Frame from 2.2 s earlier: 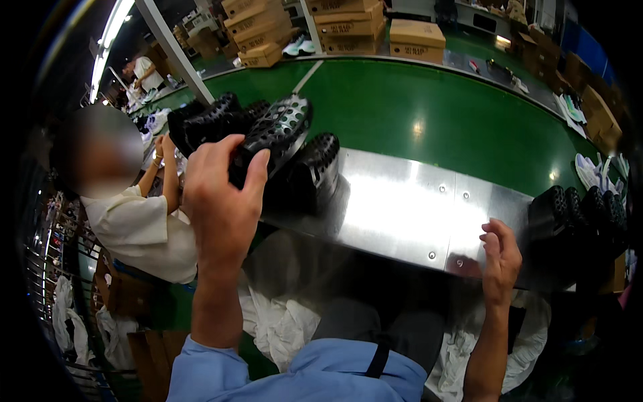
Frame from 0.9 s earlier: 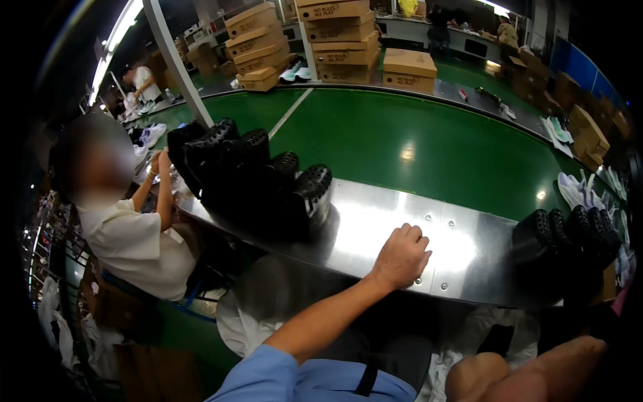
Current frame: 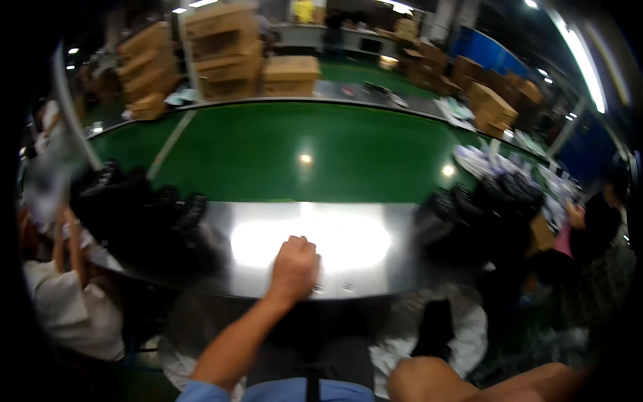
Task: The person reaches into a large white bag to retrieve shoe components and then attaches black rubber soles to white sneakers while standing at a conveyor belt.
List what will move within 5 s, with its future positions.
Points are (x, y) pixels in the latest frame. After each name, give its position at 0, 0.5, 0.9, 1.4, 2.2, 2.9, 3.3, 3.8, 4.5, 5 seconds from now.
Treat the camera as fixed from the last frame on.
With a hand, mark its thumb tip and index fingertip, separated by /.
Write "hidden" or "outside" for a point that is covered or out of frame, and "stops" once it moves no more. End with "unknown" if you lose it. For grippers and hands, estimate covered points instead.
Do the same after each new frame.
left hand: (316, 258)/(312, 257) (313, 258)/(310, 257) (308, 260)/(308, 258) outside (438, 357)/(434, 348) (313, 236)/(311, 229) stops
right hand: outside (328, 222)/(344, 197) (324, 227)/(339, 215) (327, 227)/(340, 216) (325, 228)/(339, 215) (331, 226)/(340, 217) stops

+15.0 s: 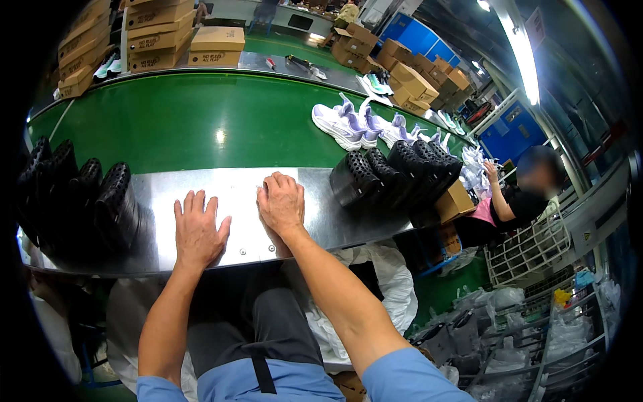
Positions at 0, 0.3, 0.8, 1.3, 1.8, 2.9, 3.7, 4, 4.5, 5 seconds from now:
black perforated shoe insert: (408, 156) (408, 156) (408, 156) (408, 156) (408, 156) (415, 159) (294, 197) (294, 191) (297, 212) (300, 215)
white and lavender sneaker: (337, 126) (337, 126) (337, 126) (330, 134) (275, 136) (218, 166) (214, 145) stops
white and lavender sneaker: (360, 121) (360, 121) (360, 121) (353, 124) (303, 128) (260, 179) (283, 169) (286, 174) (285, 190) (284, 195)
left hand: (225, 220)/(212, 201) (227, 222)/(213, 203) (227, 240)/(213, 213) (197, 235)/(195, 225) (208, 179)/(208, 168) (254, 177)/(244, 174) (286, 185)/(286, 184) (285, 215)/(274, 173) (283, 215)/(271, 177) (250, 214)/(226, 198)
right hand: (260, 191)/(267, 183) (262, 194)/(269, 185) (260, 201)/(268, 184) (356, 136)/(368, 133) (295, 134)/(302, 134) (413, 174)/(434, 178) (283, 203)/(298, 206) (301, 202)/(313, 187) (298, 217)/(310, 210) (302, 216)/(310, 209)

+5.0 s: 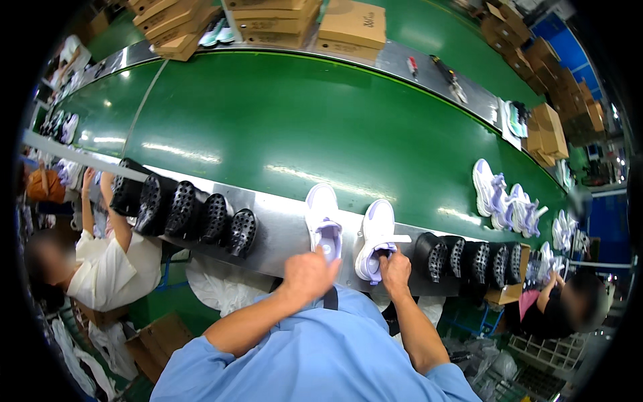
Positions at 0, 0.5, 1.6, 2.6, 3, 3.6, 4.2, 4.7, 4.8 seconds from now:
black perforated shoe insert: (182, 207) (182, 207) (327, 265) (345, 247) (344, 263) (330, 241) (326, 239) hidden hidden
white and lavender sneaker: (323, 221) (323, 221) (323, 221) (335, 233) (332, 236) (326, 233) (328, 225) (325, 223) (323, 221)
white and lavender sneaker: (376, 238) (364, 225) stops
left hand: (341, 264)/(329, 241) (251, 247)/(240, 238) (334, 236)/(330, 228) (333, 228)/(335, 223) (334, 231)/(337, 225) (332, 232)/(334, 220) (314, 244)/(319, 216) (312, 240)/(315, 214) (311, 242)/(313, 214)
right hand: (382, 256)/(391, 250) (372, 259)/(388, 259) (322, 290)/(348, 274) (350, 253)/(363, 257) (354, 283)/(361, 280) (331, 260)/(345, 247) (327, 241)/(339, 238) (316, 245)/(316, 240) (311, 240)/(311, 232)

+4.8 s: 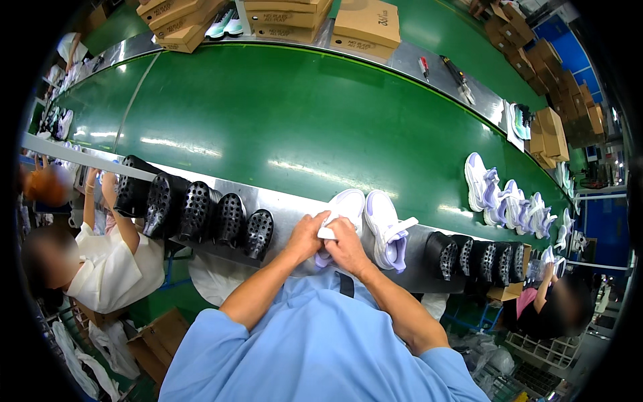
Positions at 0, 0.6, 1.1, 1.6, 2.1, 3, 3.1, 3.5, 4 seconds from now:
white and lavender sneaker: (341, 221) (346, 222) (340, 225) (340, 234) (343, 238) (337, 267) (336, 267) (327, 245) (317, 222)
left hand: (326, 241)/(330, 213) (338, 249)/(342, 243) (335, 257)/(339, 250) (329, 261)/(307, 239) (300, 250)/(312, 224) (310, 247)/(339, 232) (311, 248)/(340, 232) (297, 260)/(299, 242) (315, 247)/(309, 237)
right hand: (330, 240)/(330, 232) (368, 219)/(358, 221) (350, 219)/(346, 221) (352, 232)/(350, 230) (352, 264)/(356, 260) (335, 260)/(344, 264) (333, 260)/(344, 264) (339, 243)/(350, 243) (323, 247)/(334, 245)

